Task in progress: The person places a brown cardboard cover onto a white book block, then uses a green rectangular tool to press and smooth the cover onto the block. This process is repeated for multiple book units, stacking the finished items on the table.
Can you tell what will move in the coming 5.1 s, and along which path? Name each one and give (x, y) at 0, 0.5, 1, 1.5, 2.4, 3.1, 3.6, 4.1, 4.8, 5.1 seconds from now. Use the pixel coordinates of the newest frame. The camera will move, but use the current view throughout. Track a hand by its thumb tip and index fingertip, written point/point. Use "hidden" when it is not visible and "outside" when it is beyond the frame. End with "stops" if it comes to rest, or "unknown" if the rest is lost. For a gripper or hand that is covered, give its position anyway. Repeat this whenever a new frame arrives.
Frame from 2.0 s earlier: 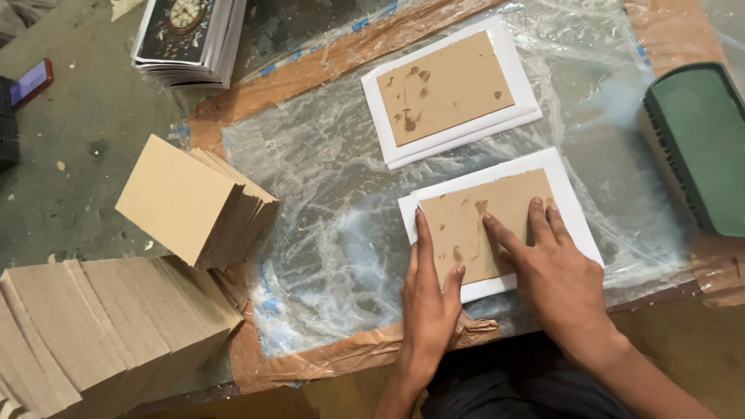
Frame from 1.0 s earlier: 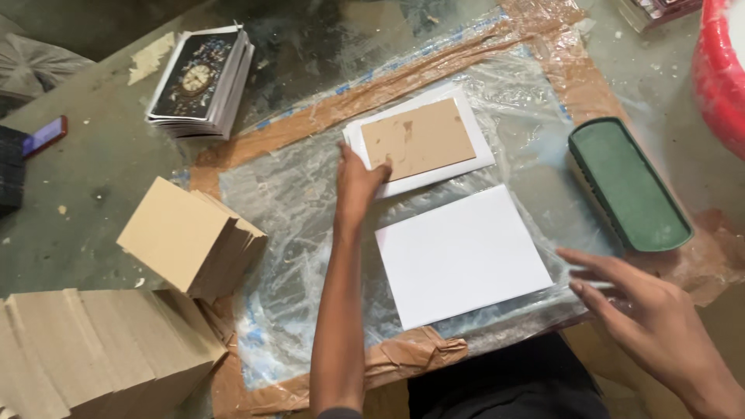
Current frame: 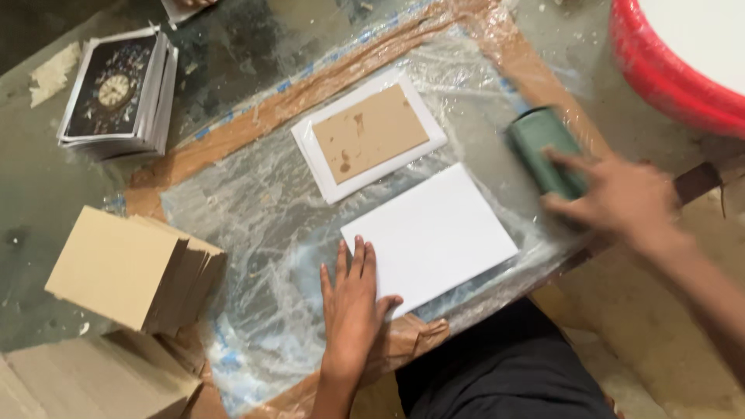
green rectangular brush: (552, 163) (493, 207) (312, 308) (550, 150) stops
brown cardboard piece: hidden hidden hidden (115, 283) (175, 269) (155, 298) (120, 276) (426, 258) (421, 255) (421, 266)
left hand: (400, 300)/(367, 240) (389, 297)/(362, 250) (518, 349)/(521, 305) (191, 253)/(132, 283) (174, 336)/(172, 328) (164, 338)/(107, 365) (176, 315)/(144, 321) (410, 326)/(414, 295) (403, 315)/(399, 283) (385, 275)/(343, 252)
right hand: (537, 199)/(544, 147) (476, 258)/(481, 200) (323, 348)/(317, 285) unknown

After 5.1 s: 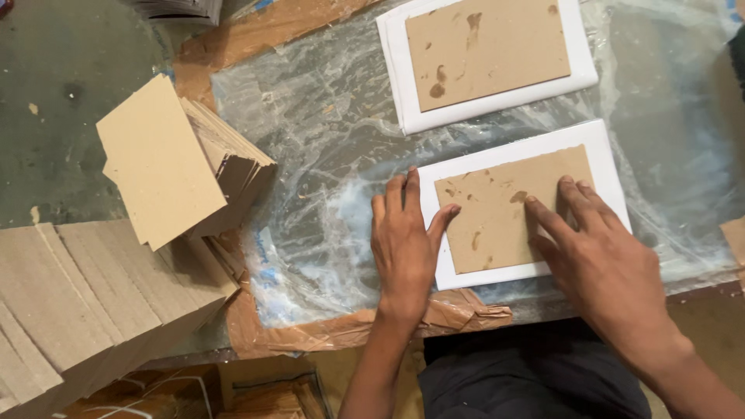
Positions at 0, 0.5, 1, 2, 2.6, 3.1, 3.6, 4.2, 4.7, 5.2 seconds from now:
green rectangular brush: (739, 64) (739, 64) (739, 64) (739, 64) (739, 64) outside outside (711, 84) outside (532, 126)
brown cardboard piece: (518, 209) (516, 203) (521, 207) (519, 213) outside (479, 17) stops
white paper sheet: (520, 206) (522, 201) (529, 210) (527, 214) outside (483, 20) stops
left hand: (457, 203)/(411, 163) (455, 205)/(416, 179) (455, 204)/(411, 170) (470, 233)/(441, 197) (430, 35)/outside (452, 161)/(414, 90) (411, 209)/(407, 190) (450, 254)/(430, 165) (454, 250)/(436, 162) (458, 244)/(440, 160)
right hand: (538, 238)/(530, 194) (539, 236)/(530, 195) (541, 235)/(532, 194) (523, 239)/(514, 191) (684, 230)/(680, 186) outside outside (673, 144)/(708, 70) outside (514, 192)/(538, 113)

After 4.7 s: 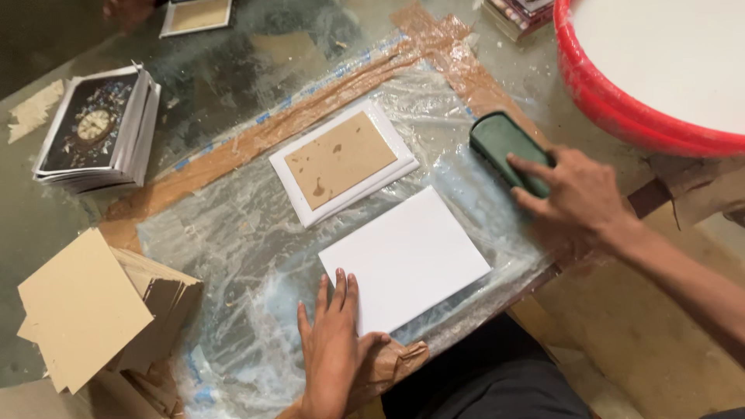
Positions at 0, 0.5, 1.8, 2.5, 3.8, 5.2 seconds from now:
green rectangular brush: (516, 159) (396, 228) (503, 200) (519, 166) stops
brown cardboard piece: (85, 310) (85, 310) (32, 387) (408, 281) (412, 280) (326, 169)
white paper sheet: (404, 263) (404, 263) (404, 263) (404, 263) (417, 276) (331, 166)
left hand: (389, 343)/(350, 275) (391, 338)/(352, 272) (129, 358)/(102, 376) (400, 349)/(401, 316) (364, 296)/(322, 282) (309, 214)/(261, 183)
right hand: (520, 194)/(515, 160) (408, 277)/(397, 219) (498, 272)/(489, 234) (461, 277)/(454, 248) (434, 302)/(417, 271) (500, 273)/(484, 244)

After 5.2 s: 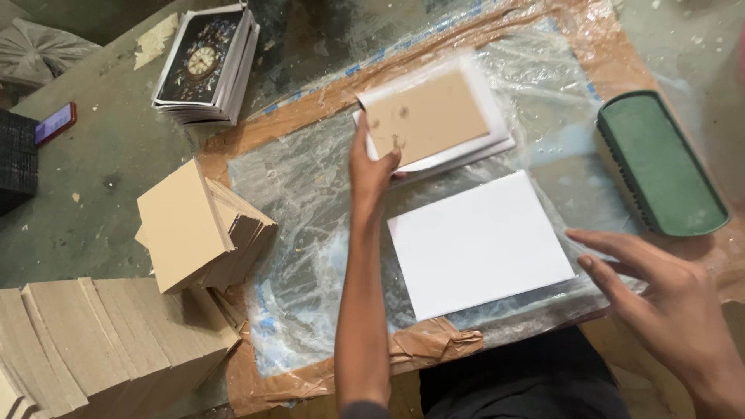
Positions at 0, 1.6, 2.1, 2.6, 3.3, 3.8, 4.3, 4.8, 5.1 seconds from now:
green rectangular brush: (661, 163) (454, 250) (642, 178) stops
brown cardboard piece: (183, 226) (183, 226) (188, 209) (400, 209) (466, 246) (467, 233) (467, 235) (475, 246) (473, 247)
left hand: (398, 156)/(363, 116) (518, 367)/(506, 316) (235, 221)/(201, 234) (369, 278)/(363, 253) (441, 320)/(450, 286) (432, 251)/(395, 218) (433, 250)/(406, 236) (434, 251)/(397, 227) (433, 253)/(393, 225)
right hand: (581, 267)/(573, 233) (438, 285)/(461, 258) (567, 277)/(568, 241) (573, 272)/(553, 239) (530, 279)/(529, 252) (484, 277)/(479, 241) stops

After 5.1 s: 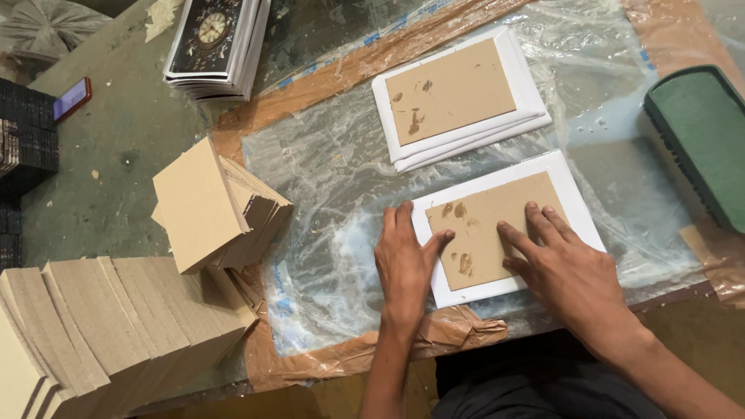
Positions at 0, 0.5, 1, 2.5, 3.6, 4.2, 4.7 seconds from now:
green rectangular brush: (700, 144) (700, 144) (700, 144) (552, 226) (666, 167) stops
brown cardboard piece: (498, 230) (500, 228) (490, 234) (451, 103) stops
brown cardboard piece: (198, 205) (198, 205) (198, 205) (198, 205) (206, 188) (426, 188) (483, 239)
white paper sheet: (504, 228) (505, 225) (497, 232) (455, 105) stops
left hand: (451, 233)/(409, 203) (428, 219)/(413, 219) (459, 274)/(414, 218) (437, 284)/(414, 218) (253, 197)/(222, 209) (386, 260)/(387, 239) (451, 307)/(460, 278)
right hand: (509, 260)/(505, 224) (510, 262)/(503, 222) (513, 261)/(488, 225) (524, 244)/(539, 182) (580, 271)/(582, 229) (581, 258)/(570, 228) (556, 264)/(554, 234)

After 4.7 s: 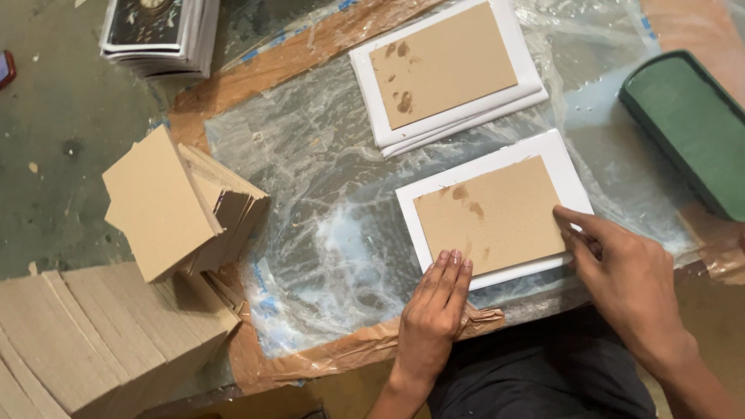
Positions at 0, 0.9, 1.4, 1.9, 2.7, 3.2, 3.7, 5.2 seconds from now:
brown cardboard piece: (491, 220) (495, 207) (499, 207) (511, 214) (508, 218) (515, 221) (507, 228) (494, 250)
left hand: (458, 291)/(466, 261) (437, 211)/(398, 183) (439, 217)/(400, 201) (456, 249)/(415, 223) (442, 234)/(389, 206) (436, 239)/(406, 216) (464, 301)/(424, 268) (426, 280)/(422, 280)
right hand: (567, 238)/(563, 206) (506, 230)/(499, 194) (509, 236)/(501, 202) (514, 237)/(505, 201) (513, 238)/(503, 202) (516, 237)/(505, 202) (510, 244)/(504, 208) (505, 251)/(500, 217)

